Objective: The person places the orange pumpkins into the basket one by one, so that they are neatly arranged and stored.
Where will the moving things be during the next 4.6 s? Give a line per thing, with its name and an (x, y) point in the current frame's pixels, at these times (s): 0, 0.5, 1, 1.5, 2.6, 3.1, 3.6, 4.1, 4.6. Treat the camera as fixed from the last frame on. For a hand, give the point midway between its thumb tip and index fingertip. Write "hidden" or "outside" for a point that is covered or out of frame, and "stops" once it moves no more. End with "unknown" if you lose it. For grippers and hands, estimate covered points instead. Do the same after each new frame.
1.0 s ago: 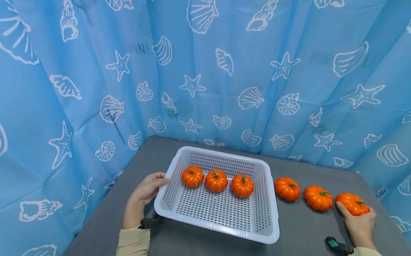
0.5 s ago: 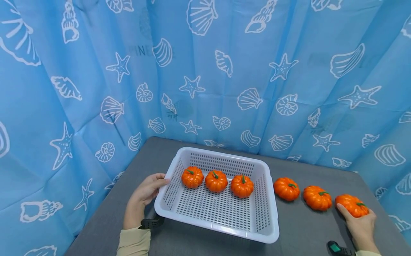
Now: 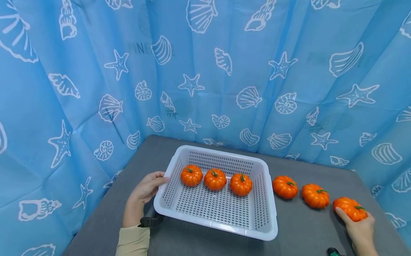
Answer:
orange pumpkin: (350, 208) (352, 209) (343, 201) (330, 194) (286, 180) (274, 176) (264, 170) (252, 168) (241, 170)
right hand: (357, 210) (356, 208) (343, 198) (327, 190) (292, 176) (280, 172) (269, 167) (257, 166) (245, 168)

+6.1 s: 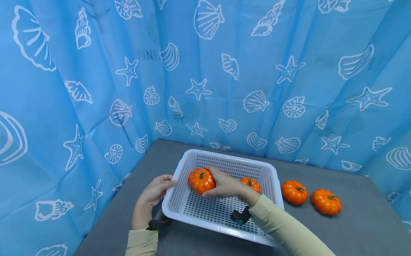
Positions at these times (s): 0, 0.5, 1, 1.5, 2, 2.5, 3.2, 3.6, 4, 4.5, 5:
orange pumpkin: (202, 181) (195, 196) (192, 204) stops
right hand: (206, 181) (198, 194) (195, 202) (195, 203) (196, 203) (196, 200) (216, 176) (241, 163) (278, 155) (323, 162) (341, 185)

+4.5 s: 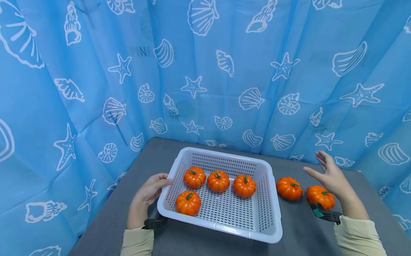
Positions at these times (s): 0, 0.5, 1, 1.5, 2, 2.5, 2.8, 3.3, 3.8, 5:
orange pumpkin: (320, 198) (320, 198) (320, 198) (319, 195) (319, 194) (319, 195) (319, 195) (321, 196) (322, 198) (314, 182)
right hand: (318, 158) (335, 181) (335, 190) (331, 194) (329, 194) (328, 195) (329, 195) (328, 195) (327, 196) (319, 178)

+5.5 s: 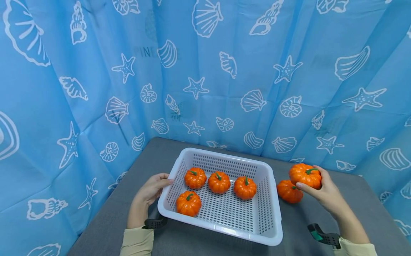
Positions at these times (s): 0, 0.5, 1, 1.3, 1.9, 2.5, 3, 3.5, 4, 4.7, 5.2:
orange pumpkin: (305, 176) (287, 173) (265, 168) (253, 170) (232, 180) (221, 190) (218, 201) (214, 207) stops
right hand: (311, 173) (291, 169) (268, 165) (256, 167) (234, 177) (223, 188) (219, 198) (216, 204) stops

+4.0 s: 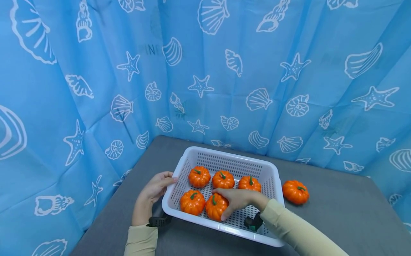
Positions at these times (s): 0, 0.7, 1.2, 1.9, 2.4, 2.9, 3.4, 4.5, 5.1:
right hand: (220, 204) (222, 207) (223, 205) (229, 199) (248, 179) (279, 167) (306, 171) (306, 188) (302, 188)

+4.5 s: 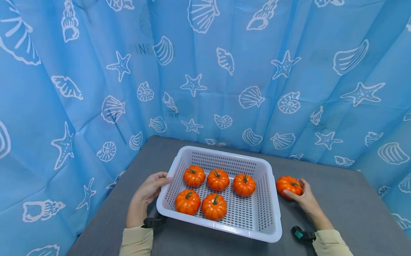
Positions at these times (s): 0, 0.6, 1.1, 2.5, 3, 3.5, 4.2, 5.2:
orange pumpkin: (289, 187) (289, 186) (289, 187) (294, 178) (284, 165) (257, 171) (242, 197) (240, 211)
right hand: (299, 184) (295, 183) (295, 184) (299, 175) (286, 163) (259, 171) (242, 198) (240, 211)

